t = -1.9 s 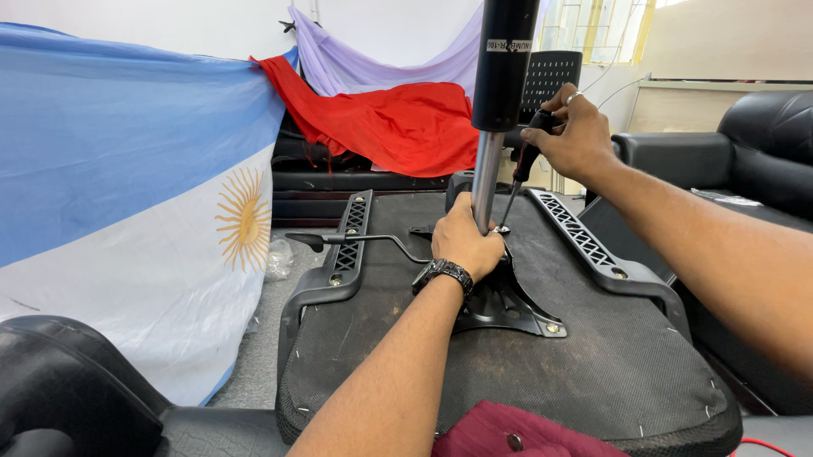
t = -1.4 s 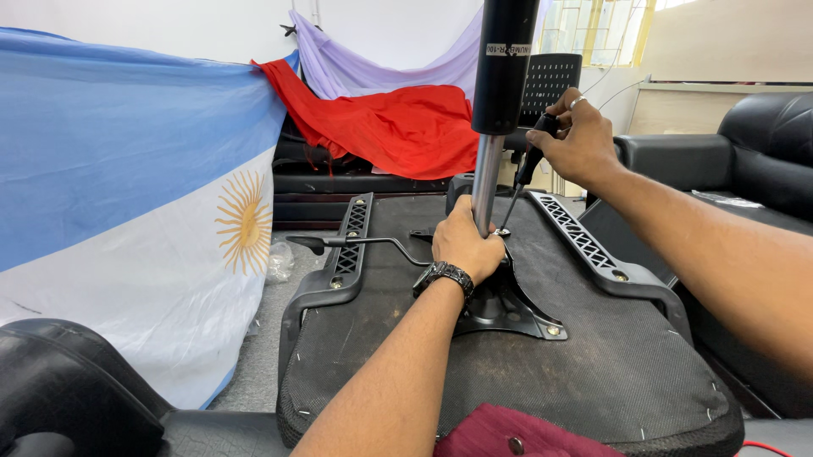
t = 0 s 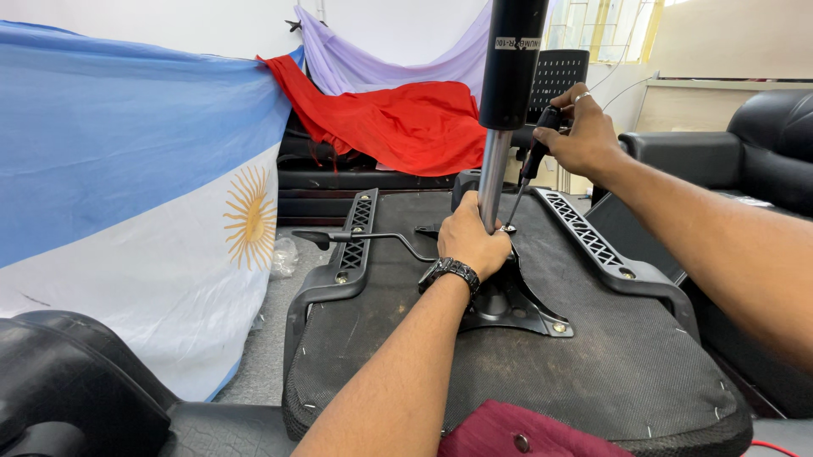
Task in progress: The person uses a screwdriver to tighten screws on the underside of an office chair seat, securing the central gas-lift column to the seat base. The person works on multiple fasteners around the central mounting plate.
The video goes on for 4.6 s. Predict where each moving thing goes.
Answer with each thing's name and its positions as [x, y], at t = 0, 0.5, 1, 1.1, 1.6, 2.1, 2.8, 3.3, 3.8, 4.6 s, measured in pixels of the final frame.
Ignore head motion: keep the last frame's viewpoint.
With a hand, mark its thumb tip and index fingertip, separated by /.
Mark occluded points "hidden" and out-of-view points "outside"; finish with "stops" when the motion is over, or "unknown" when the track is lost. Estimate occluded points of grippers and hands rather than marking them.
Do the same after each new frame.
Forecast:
right hand: [543, 135]/[562, 110] [543, 135]/[561, 107] [535, 134]/[559, 108] [532, 132]/[555, 107] [529, 133]/[553, 107] [537, 140]/[561, 103] [527, 143]/[547, 101] [529, 130]/[546, 101] [530, 128]/[545, 99] [534, 126]/[555, 102]

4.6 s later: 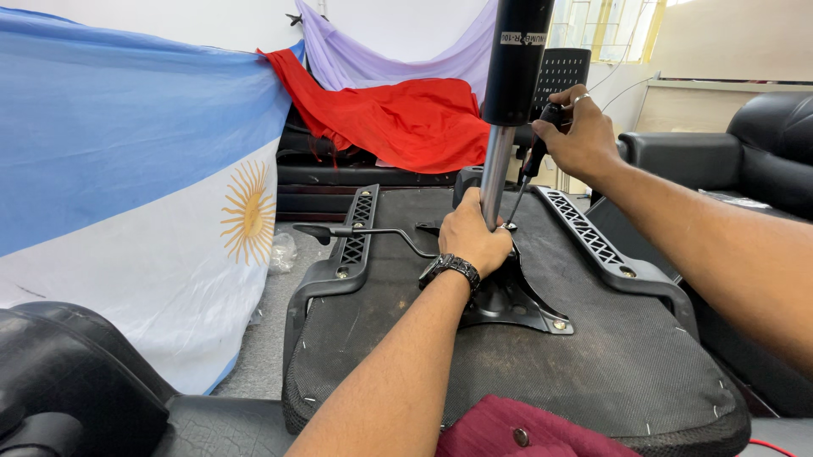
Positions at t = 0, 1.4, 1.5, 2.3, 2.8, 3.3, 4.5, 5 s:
right hand: [538, 125]/[558, 101] [538, 127]/[555, 100] [535, 126]/[547, 98] [527, 131]/[545, 103] [523, 137]/[554, 105] [532, 129]/[549, 100] [526, 135]/[554, 105] [531, 130]/[555, 106]

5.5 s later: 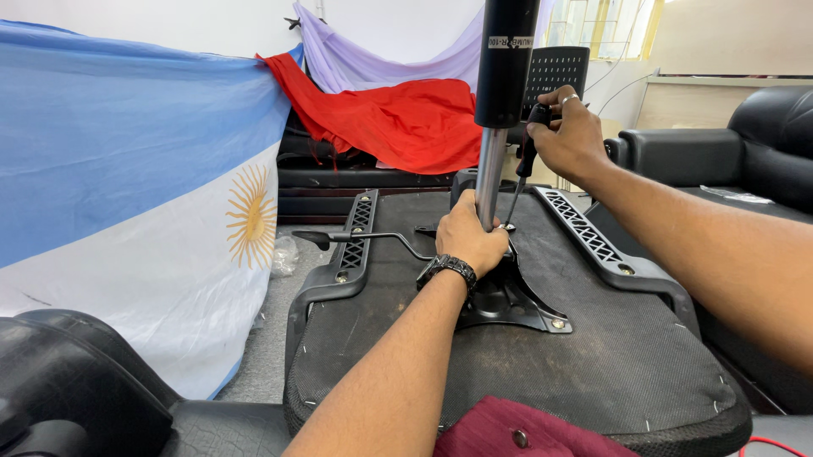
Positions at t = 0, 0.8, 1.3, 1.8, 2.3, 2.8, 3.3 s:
right hand: [528, 124]/[544, 98] [526, 126]/[545, 103] [527, 137]/[546, 109] [523, 138]/[556, 109] [522, 128]/[546, 98] [525, 131]/[540, 102] [537, 126]/[562, 100]

